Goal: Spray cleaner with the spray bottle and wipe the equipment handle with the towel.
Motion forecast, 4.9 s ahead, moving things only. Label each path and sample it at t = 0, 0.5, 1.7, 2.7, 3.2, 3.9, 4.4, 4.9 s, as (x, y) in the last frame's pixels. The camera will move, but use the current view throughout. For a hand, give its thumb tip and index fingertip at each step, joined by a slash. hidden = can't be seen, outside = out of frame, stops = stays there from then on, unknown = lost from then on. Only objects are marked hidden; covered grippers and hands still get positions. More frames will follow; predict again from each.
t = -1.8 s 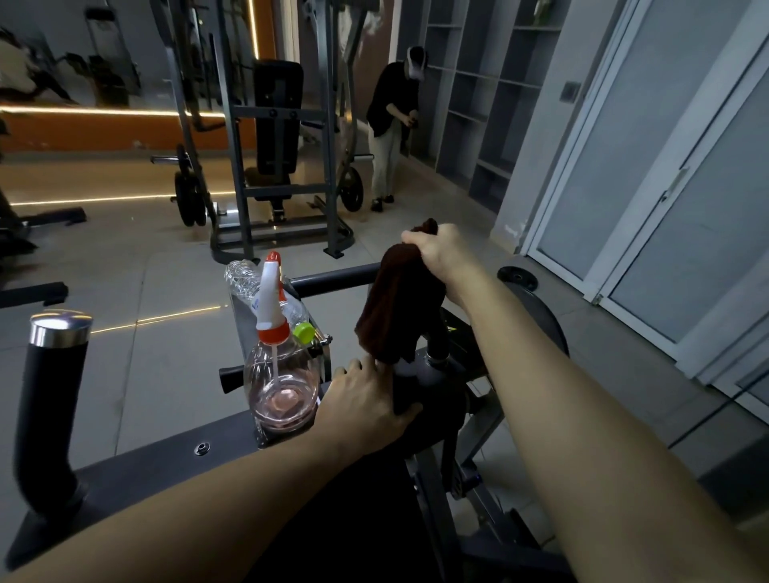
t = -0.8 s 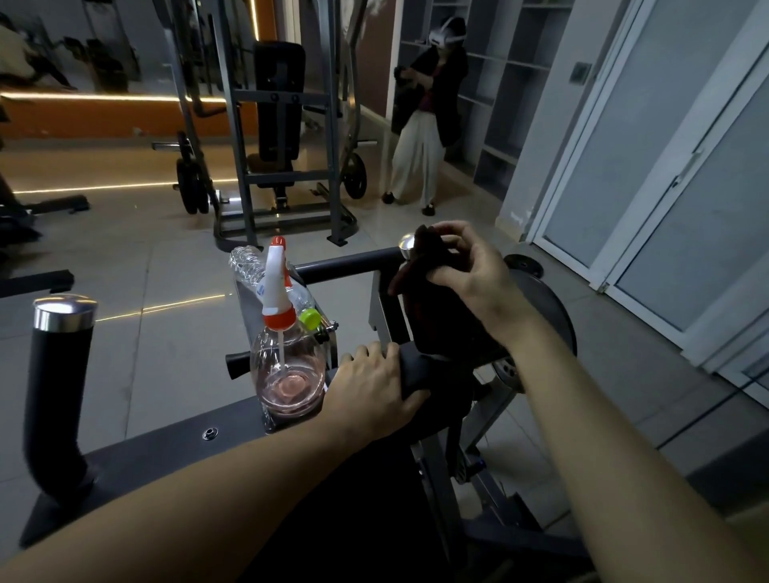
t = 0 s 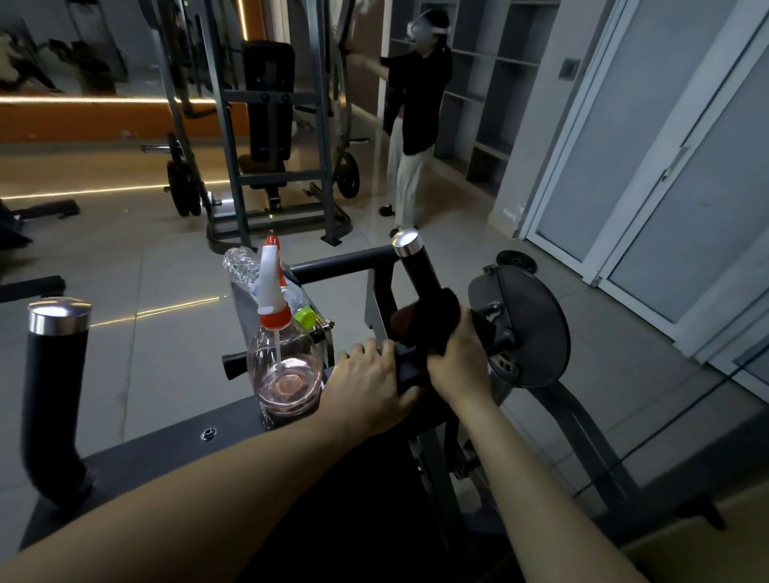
dark red towel: (427, 320) (409, 264) (432, 299) (456, 340) (453, 329) (448, 311) (440, 269) (456, 334)
right hand: (429, 341)/(448, 300) (397, 269)/(426, 271) (450, 268)/(437, 294) (432, 341)/(440, 333) (399, 347)/(397, 345) (456, 288)/(446, 289) (440, 253)/(438, 269) (464, 325)/(455, 320)

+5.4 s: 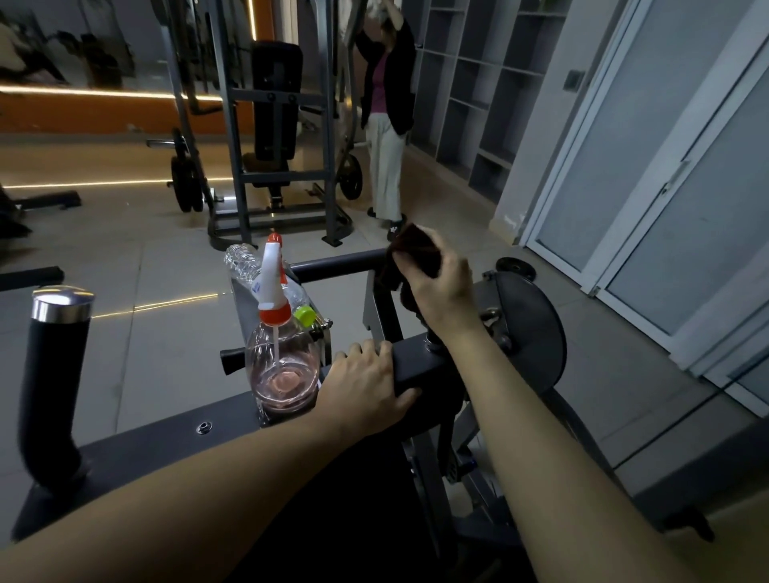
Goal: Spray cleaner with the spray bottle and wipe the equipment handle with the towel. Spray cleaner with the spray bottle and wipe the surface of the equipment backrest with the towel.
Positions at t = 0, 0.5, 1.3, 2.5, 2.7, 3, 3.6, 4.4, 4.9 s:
dark red towel: (411, 258) (422, 287) (417, 268) (414, 335) (400, 296) (432, 335) (450, 327) (340, 361) (301, 425)
clear spray bottle with white and red trigger: (280, 340) (280, 340) (280, 340) (280, 340) (280, 340) (280, 340) (280, 340) (280, 340) (273, 365)
left hand: (417, 385)/(385, 353) (417, 383)/(385, 353) (417, 384)/(386, 356) (418, 384)/(386, 353) (418, 385)/(385, 358) (415, 383)/(385, 353) (418, 384)/(387, 353) (278, 331)/(232, 286) (312, 307)/(298, 293)
right hand: (396, 247)/(404, 232) (415, 305)/(437, 271) (403, 286)/(440, 262) (408, 313)/(449, 306) (395, 260)/(431, 249) (429, 342)/(454, 327) (446, 338)/(460, 333) (355, 352)/(356, 330) (313, 411)/(299, 365)

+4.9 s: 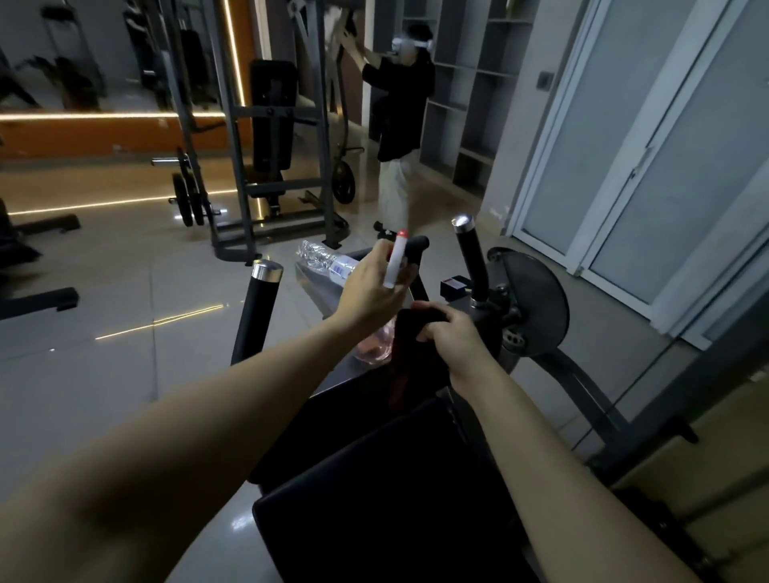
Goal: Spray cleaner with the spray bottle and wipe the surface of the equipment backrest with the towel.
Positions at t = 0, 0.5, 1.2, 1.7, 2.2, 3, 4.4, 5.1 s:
dark red towel: (415, 349) (423, 489) (422, 520) (394, 535) outside outside outside outside
clear spray bottle with white and red trigger: (380, 315) (369, 498) (376, 540) (350, 565) outside outside outside outside
left hand: (414, 267)/(399, 260) (425, 440)/(409, 441) (409, 472)/(406, 481) (381, 491)/(377, 504) (292, 531)/(288, 564) (366, 580)/outside outside outside
right hand: (422, 338)/(407, 309) (420, 471)/(404, 461) (420, 513)/(414, 491) (389, 528)/(383, 497) outside/(293, 548) outside/(367, 578) outside outside

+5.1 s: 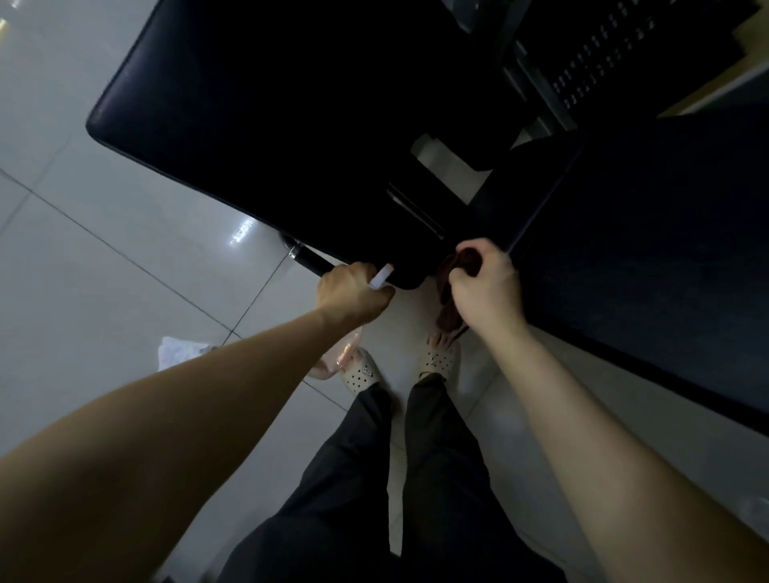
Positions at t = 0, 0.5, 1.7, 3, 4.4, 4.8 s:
dark red towel: (455, 285) (492, 248) (511, 167) (333, 171) (305, 149) (303, 104)
clear spray bottle with white and red trigger: (341, 337) (354, 273) (434, 165) (336, 368) (89, 233) (38, 139)
left hand: (391, 282)/(382, 273) (391, 213)/(374, 211) (475, 91)/(465, 86) (342, 308)/(344, 300) (87, 168)/(85, 156) (69, 61)/(59, 67)
right hand: (459, 272)/(457, 245) (510, 213)/(540, 196) (528, 151)/(548, 161) (318, 157)/(323, 154) (300, 163)/(298, 155) (304, 112)/(303, 110)

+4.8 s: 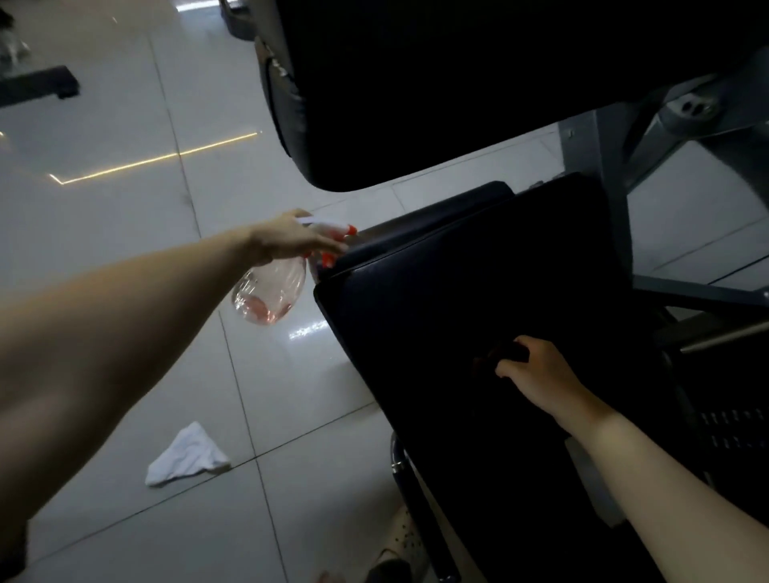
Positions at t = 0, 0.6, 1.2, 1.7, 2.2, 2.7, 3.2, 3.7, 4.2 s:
dark red towel: (502, 358) (503, 353) (619, 315) (661, 315) (708, 316) (568, 300) (547, 332) (550, 330) (514, 341)
clear spray bottle with white and red trigger: (279, 276) (391, 222) (561, 254) (617, 336) (736, 350) outside outside (753, 324) (724, 350)
left hand: (347, 247)/(329, 236) (458, 186)/(432, 202) (622, 202)/(610, 195) (738, 321)/(643, 274) (745, 296)/(742, 330) (595, 305)/(560, 307) (563, 335)/(531, 315) (567, 331)/(534, 315) (536, 345)/(526, 354)
right hand: (500, 366)/(499, 363) (506, 350)/(509, 350) (634, 309)/(657, 285) (614, 305)/(611, 289) (747, 310)/(760, 283) outside (749, 387)/(729, 358) (705, 294)/(692, 287) (670, 306)/(660, 278)

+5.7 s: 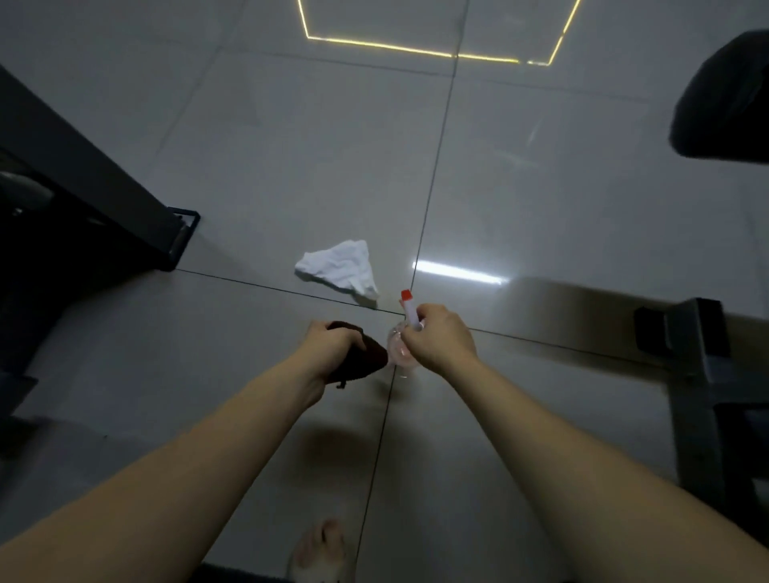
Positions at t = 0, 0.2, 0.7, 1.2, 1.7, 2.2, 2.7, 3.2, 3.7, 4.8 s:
dark red towel: (357, 355) (358, 327) (339, 283) (555, 131) hidden outside outside outside outside outside
clear spray bottle with white and red trigger: (405, 340) (386, 337) (376, 336) (376, 336) hidden hidden hidden hidden hidden hidden
left hand: (362, 348)/(349, 336) (358, 308)/(363, 318) (346, 284)/(346, 272) (547, 148)/(564, 91) outside outside outside outside outside outside
right hand: (404, 326)/(409, 327) (388, 318)/(398, 324) (395, 310)/(404, 302) (545, 101)/(567, 77) outside outside outside outside outside outside

